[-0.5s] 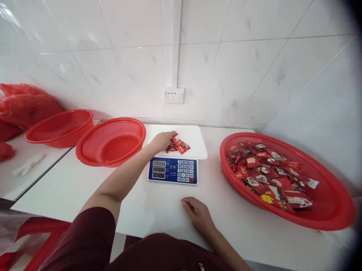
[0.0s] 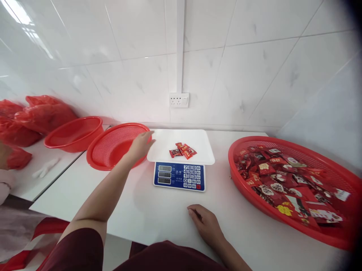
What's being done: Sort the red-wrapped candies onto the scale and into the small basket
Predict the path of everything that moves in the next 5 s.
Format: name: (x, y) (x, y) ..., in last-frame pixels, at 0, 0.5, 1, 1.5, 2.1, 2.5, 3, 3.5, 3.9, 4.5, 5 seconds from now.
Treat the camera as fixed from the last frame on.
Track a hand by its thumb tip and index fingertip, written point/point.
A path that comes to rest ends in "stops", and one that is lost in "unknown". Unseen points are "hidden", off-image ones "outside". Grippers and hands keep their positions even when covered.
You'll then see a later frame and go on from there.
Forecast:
red candy packet with gold print: (159, 146) (136, 151) stops
bunch of red-wrapped candies: (183, 151) (183, 151) (183, 151) (190, 149) (142, 130) (129, 146) stops
left hand: (155, 139)/(154, 131) (175, 153)/(177, 140) (170, 147)/(176, 141) (195, 152)/(192, 148) (149, 130)/(143, 130) (127, 125)/(125, 129) (180, 190)/(188, 185) (196, 211)/(200, 214) (195, 210)/(199, 213) stops
right hand: (190, 210)/(186, 212) (191, 210)/(186, 212) (191, 210)/(186, 211) (191, 210)/(186, 211) (191, 210)/(186, 212) (190, 210)/(187, 212) (228, 190)/(221, 184) (249, 184)/(240, 168) (263, 164)/(259, 159) (236, 170)/(237, 156) (255, 150)/(256, 153)

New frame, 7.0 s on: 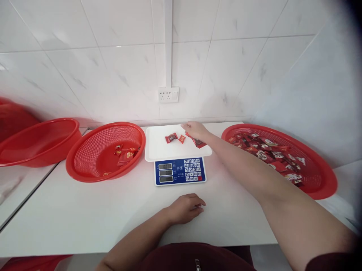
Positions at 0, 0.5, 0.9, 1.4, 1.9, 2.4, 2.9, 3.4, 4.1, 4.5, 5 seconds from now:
red candy with cream label: (197, 142) (193, 180) (232, 165) (230, 156) (216, 180) (193, 192) (185, 206) (185, 198) (166, 146) stops
red and black wrapped candy: (200, 145) (198, 189) (228, 175) (235, 166) (218, 195) (197, 207) (192, 206) (196, 206) (200, 196) (204, 196) (195, 201)
large square red packet: hidden hidden hidden hidden (269, 156) (186, 148) stops
left hand: (201, 211)/(209, 209) (206, 192)/(194, 168) (251, 180)/(232, 157) (245, 160)/(242, 156) (225, 189)/(225, 184) (201, 200)/(201, 195) (199, 210)/(196, 202) (191, 197)/(193, 198) (173, 151)/(166, 140) (198, 195)/(196, 186) (198, 201)/(191, 194)
right hand: (180, 124)/(185, 132) (193, 159)/(187, 164) (245, 153)/(231, 155) (284, 168)/(267, 164) (279, 157)/(281, 165) (208, 150)/(204, 139) (197, 209)/(194, 200) (199, 203)/(191, 192) (208, 193)/(203, 191) (210, 195)/(207, 193) (199, 205)/(196, 206)

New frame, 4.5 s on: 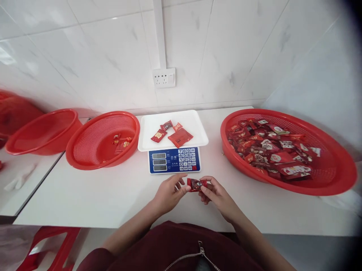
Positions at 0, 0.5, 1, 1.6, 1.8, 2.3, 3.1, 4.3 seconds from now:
red and black wrapped candy: (196, 185) (187, 189) (187, 192) (157, 141) (160, 136) (164, 141) stops
left hand: (188, 185)/(187, 176) (187, 191)/(182, 183) (189, 195)/(185, 194) (158, 145)/(158, 142) (161, 136)/(163, 134) (184, 200)/(184, 206) (193, 196)/(192, 201) (190, 198)/(192, 201)
right hand: (200, 185)/(199, 183) (188, 194)/(186, 195) (190, 195)/(187, 198) (193, 191)/(188, 187) (192, 191)/(188, 188) (192, 191)/(192, 196) (259, 146)/(250, 143) (193, 116)/(190, 115)

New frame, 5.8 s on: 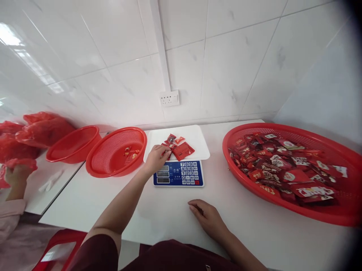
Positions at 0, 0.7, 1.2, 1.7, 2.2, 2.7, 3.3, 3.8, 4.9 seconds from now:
small orange-red candy: (179, 140) (179, 140) (179, 140) (179, 140) (179, 140) (179, 140) (183, 140) (203, 194) (191, 203)
left hand: (169, 151)/(171, 152) (173, 172)/(177, 170) (194, 210)/(195, 203) (191, 205)/(194, 202) (190, 211)/(193, 202) (165, 148)/(168, 148) (180, 140)/(179, 140) (197, 190)/(200, 196) (193, 205)/(189, 215)
right hand: (192, 206)/(186, 207) (192, 208)/(186, 209) (193, 206)/(187, 208) (192, 205)/(186, 207) (190, 206)/(186, 207) (191, 205)/(187, 206) (192, 206)/(187, 208) (203, 200)/(200, 190) (191, 202)/(195, 219)

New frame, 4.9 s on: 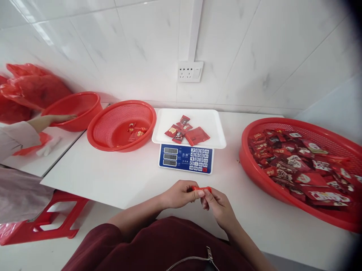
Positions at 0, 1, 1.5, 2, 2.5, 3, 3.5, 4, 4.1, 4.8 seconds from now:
small orange-red candy: (202, 190) (200, 190) (190, 195) (191, 194) (190, 194) (202, 188) (198, 187) stops
left hand: (206, 193)/(197, 200) (207, 194)/(201, 202) (191, 150)/(195, 145) (193, 141)/(192, 142) (185, 142)/(184, 141) (204, 181)/(203, 176) (206, 188)/(196, 192) (203, 185)/(197, 195) stops
right hand: (204, 189)/(203, 204) (204, 188)/(199, 200) (190, 193)/(190, 201) (191, 193)/(187, 199) (191, 192)/(186, 197) (199, 186)/(193, 193) (201, 186)/(199, 199) stops

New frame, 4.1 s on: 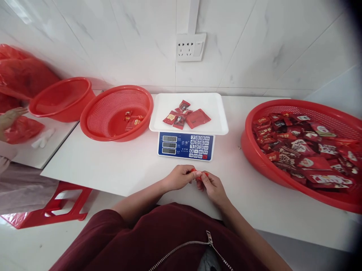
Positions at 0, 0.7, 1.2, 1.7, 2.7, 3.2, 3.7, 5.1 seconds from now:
small orange-red candy: (199, 174) (198, 175) (196, 171) (193, 171) (193, 168) (183, 124) (188, 123) (188, 123)
left hand: (203, 172)/(196, 181) (202, 173)/(195, 180) (197, 170)/(191, 176) (193, 170)/(188, 176) (189, 162)/(186, 167) (182, 124)/(183, 128) (191, 129)/(187, 127) (187, 114)/(186, 114)
right hand: (201, 173)/(199, 185) (200, 173)/(199, 185) (197, 170)/(196, 178) (194, 172)/(193, 178) (196, 170)/(195, 176) (196, 170)/(193, 175) stops

